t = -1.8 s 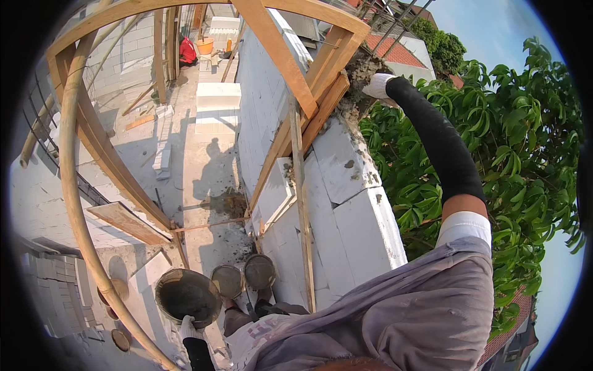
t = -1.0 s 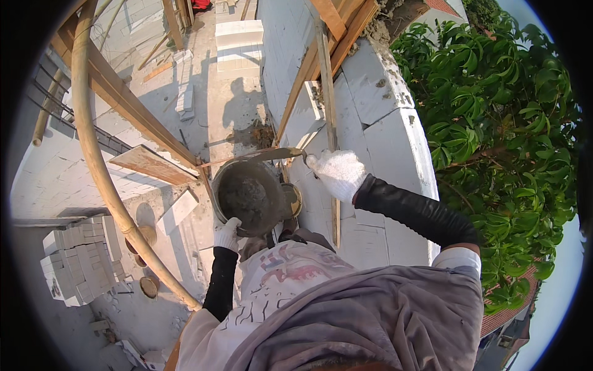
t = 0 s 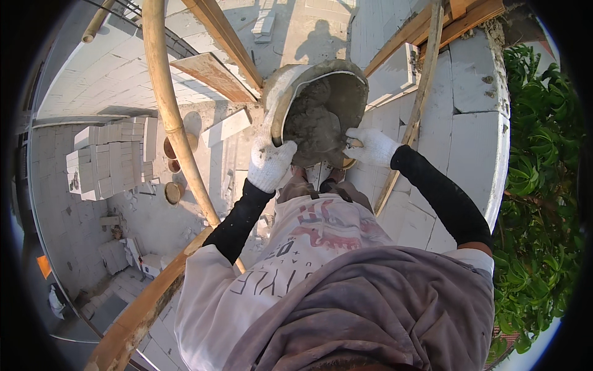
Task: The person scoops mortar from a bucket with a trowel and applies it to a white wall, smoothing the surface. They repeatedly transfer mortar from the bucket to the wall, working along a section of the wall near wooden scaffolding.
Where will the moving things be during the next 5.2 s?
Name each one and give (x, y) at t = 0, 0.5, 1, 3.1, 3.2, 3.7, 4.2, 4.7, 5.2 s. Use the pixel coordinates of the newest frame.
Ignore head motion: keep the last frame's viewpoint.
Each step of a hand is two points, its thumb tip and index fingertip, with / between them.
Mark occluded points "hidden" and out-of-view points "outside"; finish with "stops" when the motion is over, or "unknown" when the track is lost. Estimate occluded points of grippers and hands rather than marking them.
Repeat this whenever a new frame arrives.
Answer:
steel trowel with wooden handle: (324, 137) (292, 134) (346, 130) (511, 50) (514, 24) (511, 42) (509, 29) (438, 72) (365, 73)
round mortar bucket: (316, 113) (290, 105) (333, 116) (273, 144) (270, 147) (264, 155) (272, 147) (319, 120) (341, 95)
left hand: (293, 145)/(287, 130) (271, 144)/(266, 129) (307, 144)/(305, 132) (264, 162)/(262, 162) (262, 164)/(259, 164) (257, 172)/(257, 172) (263, 166)/(261, 167) (297, 139)/(293, 126) (311, 110)/(311, 88)
right hand: (347, 152)/(349, 140) (308, 154)/(314, 144) (363, 159)/(368, 152) (522, 83)/(522, 81) (524, 58)/(525, 57) (528, 75)/(527, 73) (522, 62)/(523, 63) (438, 137)/(451, 123) (372, 112)/(376, 103)

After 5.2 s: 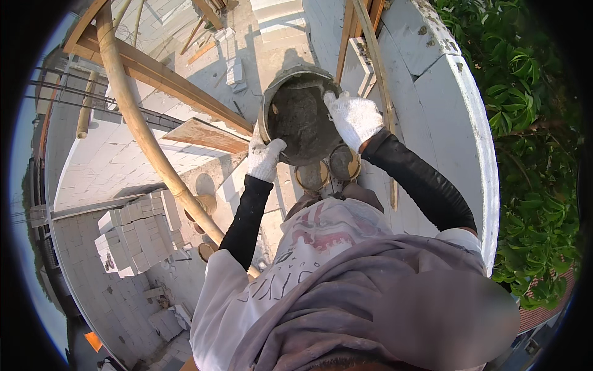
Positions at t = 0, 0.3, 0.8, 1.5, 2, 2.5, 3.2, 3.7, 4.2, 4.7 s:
steel trowel with wooden handle: (313, 86) (290, 89) (276, 82) (292, 144) (284, 140) (322, 140) hidden hidden hidden outside
round mortar bucket: (300, 115) (287, 112) (272, 112) (280, 123) (284, 118) (313, 133) (275, 164) (284, 162) (289, 159) (300, 143)
left hand: (280, 139)/(274, 120) (266, 137)/(258, 117) (255, 141)/(242, 118) (258, 160)/(245, 130) (276, 162)/(273, 149) (295, 162)/(292, 155) (271, 181)/(267, 177) (278, 183)/(277, 184) (282, 178)/(280, 178) (288, 163)/(287, 163)
right hand: (334, 117)/(335, 107) (319, 117)/(316, 107) (313, 98)/(310, 90) (314, 155)/(319, 156) (305, 162)/(309, 161) (352, 169)/(354, 166) unknown

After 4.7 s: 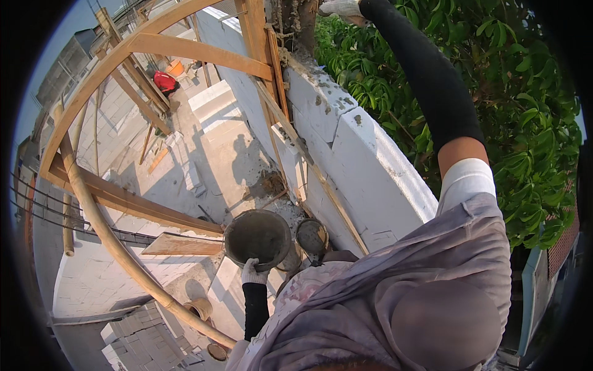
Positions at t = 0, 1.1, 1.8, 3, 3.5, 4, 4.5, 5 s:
steel trowel with wooden handle: (310, 7) (236, 228) (225, 198) (243, 230) (267, 217) (313, 186) (291, 27) (278, 90)
round mortar bucket: (258, 239) (232, 217) (207, 220) (236, 217) (267, 197) (288, 206) (243, 254) (252, 239)
left hand: (253, 260)/(252, 261) (226, 250)/(211, 229) (209, 251)/(190, 238) (221, 254)/(207, 230) (258, 233)/(247, 214) (274, 232)/(273, 233) (244, 274)/(243, 273) (246, 262)/(244, 262)
right hand: (331, 11)/(338, 4) (267, 231)/(258, 221) (257, 226)/(257, 212) (268, 241)/(268, 237) (288, 237)/(285, 233) (348, 207)/(343, 201) (305, 30)/(322, 36) (309, 156)/(315, 125)

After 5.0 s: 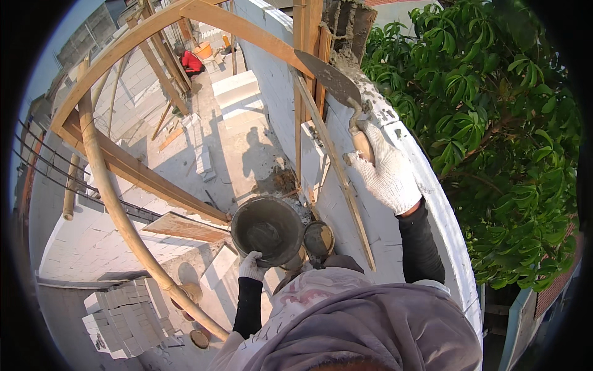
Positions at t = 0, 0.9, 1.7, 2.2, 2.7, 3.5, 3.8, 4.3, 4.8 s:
steel trowel with wooden handle: (337, 87) (282, 185) (298, 221) (327, 202) (382, 47) (521, 307) (515, 297) (500, 315) (500, 315)
round mortar bucket: (267, 231) (272, 189) (290, 210) (274, 216) (252, 230) (288, 47) (348, 26) (400, 77) (394, 70)
left hand: (257, 253)/(255, 253) (255, 220)/(245, 195) (266, 227)/(265, 209) (252, 230)/(252, 232) (236, 248)/(237, 247) (272, 148)/(268, 139) (307, 64)/(307, 51) (368, 75)/(372, 53) (383, 84)/(384, 73)
right hand: (355, 158)/(365, 129) (308, 206)/(306, 198) (313, 236)/(310, 248) (339, 233)/(328, 233) (347, 93)/(363, 87) (498, 316)/(497, 318) (497, 310)/(494, 313) (495, 317)/(496, 317) (498, 317)/(498, 319)

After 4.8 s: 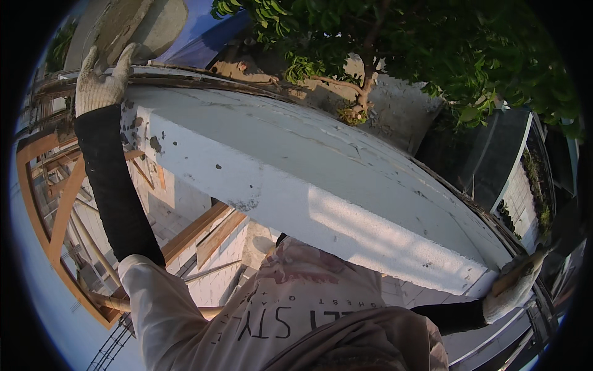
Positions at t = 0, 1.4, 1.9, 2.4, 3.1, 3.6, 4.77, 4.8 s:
steel trowel with wooden handle: (542, 252) (555, 241) (551, 285) (291, 192) (327, 163) (319, 125) (249, 210) (246, 213)
round mortar bucket: (311, 154) (311, 154) (311, 154) (311, 154) (311, 154) (313, 154) (289, 248) (287, 248)
left hand: (133, 63)/(128, 46) (224, 222)/(228, 219) (244, 236)/(244, 236) (286, 228)/(286, 226) (312, 195)/(307, 194) (303, 157)/(300, 157) (299, 268)/(298, 267) (298, 268)/(296, 268)
right hand: (534, 268)/(543, 250) (538, 262)/(542, 244) (530, 295)/(547, 266) (329, 250)/(326, 227) (336, 181)/(342, 180) (325, 149)/(331, 145) (276, 227)/(278, 214) (274, 229)/(276, 215)

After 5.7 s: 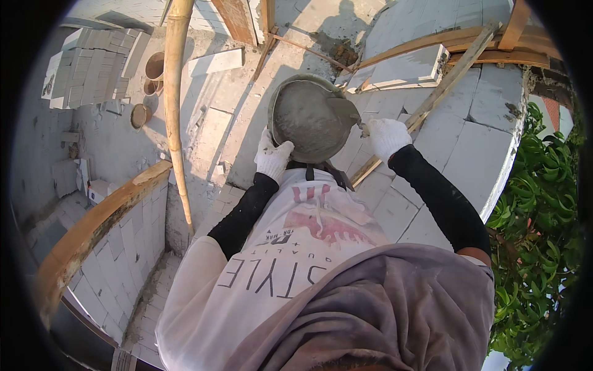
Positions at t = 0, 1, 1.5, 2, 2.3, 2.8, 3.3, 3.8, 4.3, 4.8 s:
steel trowel with wooden handle: (346, 113) (334, 122) (541, 142) (555, 80) hidden (337, 120) (318, 137) (339, 128) (547, 137) (558, 82)
round mortar bucket: (309, 119) (316, 117) (329, 116) (319, 117) (324, 111) (323, 125) (313, 124) (320, 118) (330, 114) (313, 118)
left hand: (289, 145)/(283, 131) (291, 137)/(287, 125) (299, 130)/(295, 119) (294, 136)/(289, 126) (300, 130)/(294, 122) (303, 146)/(294, 134) (292, 146)/(283, 134) (294, 139)/(290, 126) (301, 128)/(297, 119) (289, 139)/(282, 120)
right hand: (366, 137)/(373, 130) (356, 160)/(364, 149) (545, 185)/(533, 197) (553, 100)/(554, 101) (564, 159)/(571, 158) (355, 133)/(360, 126) (338, 159)/(344, 150) (363, 164)/(373, 156) (555, 184)/(547, 192) (556, 103)/(559, 105)

